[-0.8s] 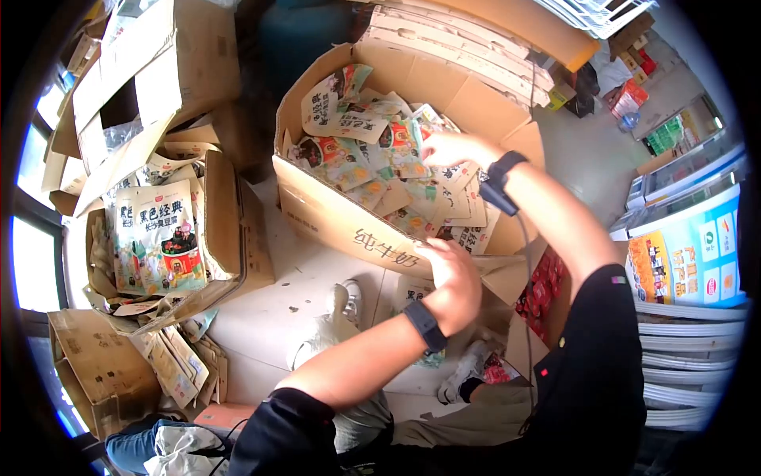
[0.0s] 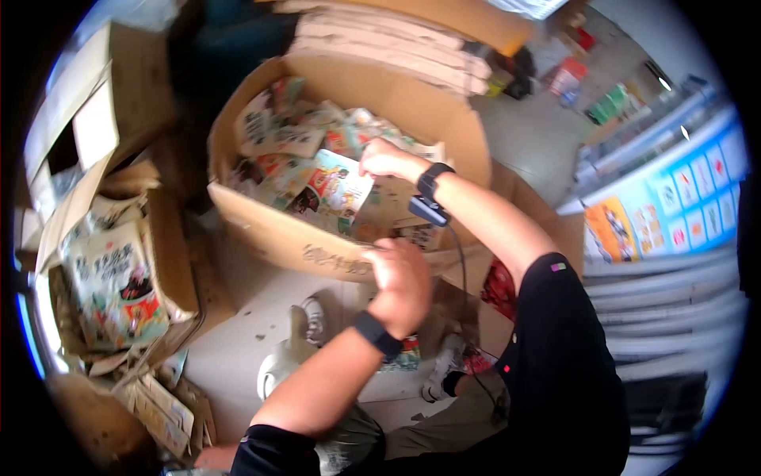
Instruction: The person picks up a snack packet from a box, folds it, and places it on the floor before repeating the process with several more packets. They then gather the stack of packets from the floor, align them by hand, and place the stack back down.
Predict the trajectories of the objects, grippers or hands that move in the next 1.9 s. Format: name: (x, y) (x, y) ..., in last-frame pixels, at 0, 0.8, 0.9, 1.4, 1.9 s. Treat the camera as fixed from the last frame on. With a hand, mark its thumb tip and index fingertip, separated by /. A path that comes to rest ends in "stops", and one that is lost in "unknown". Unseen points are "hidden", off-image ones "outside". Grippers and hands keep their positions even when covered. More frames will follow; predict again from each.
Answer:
printed snack packet: (334, 192) (403, 160) (446, 181) (568, 270) (525, 306)
left hand: (406, 258)/(396, 247) (393, 251)/(382, 240) (420, 253)/(405, 242) (486, 251)/(469, 185) (506, 309)/(496, 304)
right hand: (366, 167)/(360, 169) (452, 103)/(453, 106) (469, 127)/(464, 117) (651, 248)/(642, 247) (549, 287)/(548, 284)

